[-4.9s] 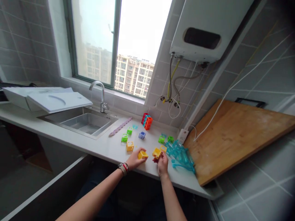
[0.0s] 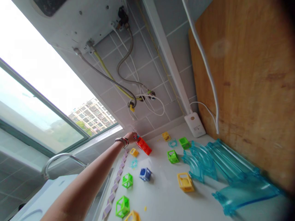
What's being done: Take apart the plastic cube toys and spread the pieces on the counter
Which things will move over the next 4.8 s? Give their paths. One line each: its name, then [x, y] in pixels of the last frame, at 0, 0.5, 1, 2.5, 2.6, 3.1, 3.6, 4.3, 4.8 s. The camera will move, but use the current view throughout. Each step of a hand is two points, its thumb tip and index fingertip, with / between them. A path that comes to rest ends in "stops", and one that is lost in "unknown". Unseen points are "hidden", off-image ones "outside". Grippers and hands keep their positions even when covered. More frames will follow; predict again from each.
multicolored block of joined cubes: [143, 145] [142, 145] [131, 156] hidden hidden hidden hidden hidden outside
left hand: [139, 138]/[138, 137] [136, 140]/[135, 132] [121, 164]/[116, 142] unknown

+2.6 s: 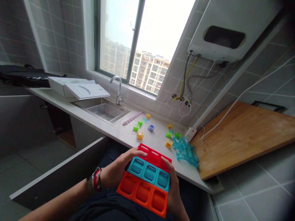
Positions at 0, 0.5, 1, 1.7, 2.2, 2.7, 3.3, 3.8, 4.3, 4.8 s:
multicolored block of joined cubes: [148, 176] [149, 172] [146, 168] [135, 176] [128, 171] [127, 171] [132, 169] [135, 176] [135, 181] [136, 178]
orange plastic cube: [159, 202] [163, 191] [168, 176] [161, 176] [172, 158] [170, 152] [167, 151] stops
left hand: [141, 185]/[145, 157] [143, 177]/[145, 165] [145, 167]/[143, 162] [123, 177]/[131, 173] [119, 169]/[125, 167] [118, 168]/[126, 169] [123, 165]/[130, 161] [127, 175]/[129, 167] [130, 182]/[133, 177] [132, 180]/[136, 176]
right hand: [148, 190]/[161, 159] [159, 180]/[159, 161] [159, 169]/[155, 162] [164, 174]/[152, 167] [171, 157]/[169, 156] [170, 155]/[172, 147] [147, 175]/[145, 157] [145, 183]/[149, 155] [143, 186]/[154, 152] [142, 188]/[149, 155]

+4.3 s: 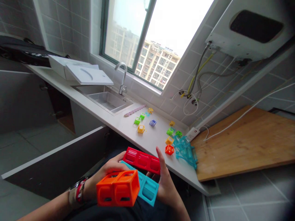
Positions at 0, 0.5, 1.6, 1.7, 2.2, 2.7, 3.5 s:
multicolored block of joined cubes: [134, 177] [135, 174] [136, 163] [135, 160] [131, 160] [133, 164] [127, 162]
left hand: [128, 178]/[132, 173] [130, 176]/[134, 171] [134, 155]/[135, 153] [133, 153]/[134, 150] [129, 152]/[130, 151] [130, 158]/[130, 155] [132, 155]/[132, 154]
right hand: [142, 183]/[156, 148] [140, 185]/[150, 151] [145, 172]/[153, 154] [148, 169]/[156, 154] [147, 170]/[150, 163] [144, 172]/[143, 174] [150, 169]/[150, 162]

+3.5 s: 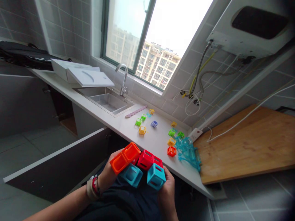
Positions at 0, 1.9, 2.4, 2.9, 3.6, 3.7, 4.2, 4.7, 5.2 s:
multicolored block of joined cubes: [128, 166] hidden [159, 132] [161, 134] stops
red plastic cube: [146, 160] hidden hidden hidden [169, 164] [160, 167] [138, 139] [133, 125] [140, 126]
red plastic cube: [157, 163] hidden hidden hidden [174, 170] [166, 170] [163, 178] [170, 178] [162, 180]
turquoise plastic cube: [156, 176] hidden hidden hidden [174, 181] [165, 184] [165, 194] [172, 191] [171, 187]

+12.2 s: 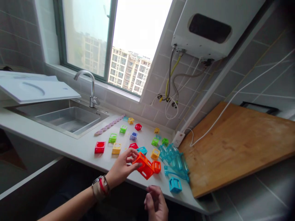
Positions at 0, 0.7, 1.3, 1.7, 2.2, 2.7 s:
multicolored block of joined cubes: [139, 150] [139, 150] [139, 150] [136, 151] [135, 152] [129, 174]
orange plastic cube: [140, 161] [127, 182] [118, 162] [127, 135] [125, 137] [125, 137]
orange plastic cube: [147, 170] [154, 141] [148, 136] stops
left hand: [141, 164]/[138, 158] [128, 190]/[129, 195] [116, 167]/[117, 169] [128, 136]/[125, 138] [127, 141]/[129, 137] [124, 180]/[124, 163]
right hand: [150, 194]/[148, 193] [155, 141]/[157, 140] [148, 135]/[148, 134] [134, 157]/[137, 146] [136, 159]/[138, 151] [129, 183]/[132, 170]

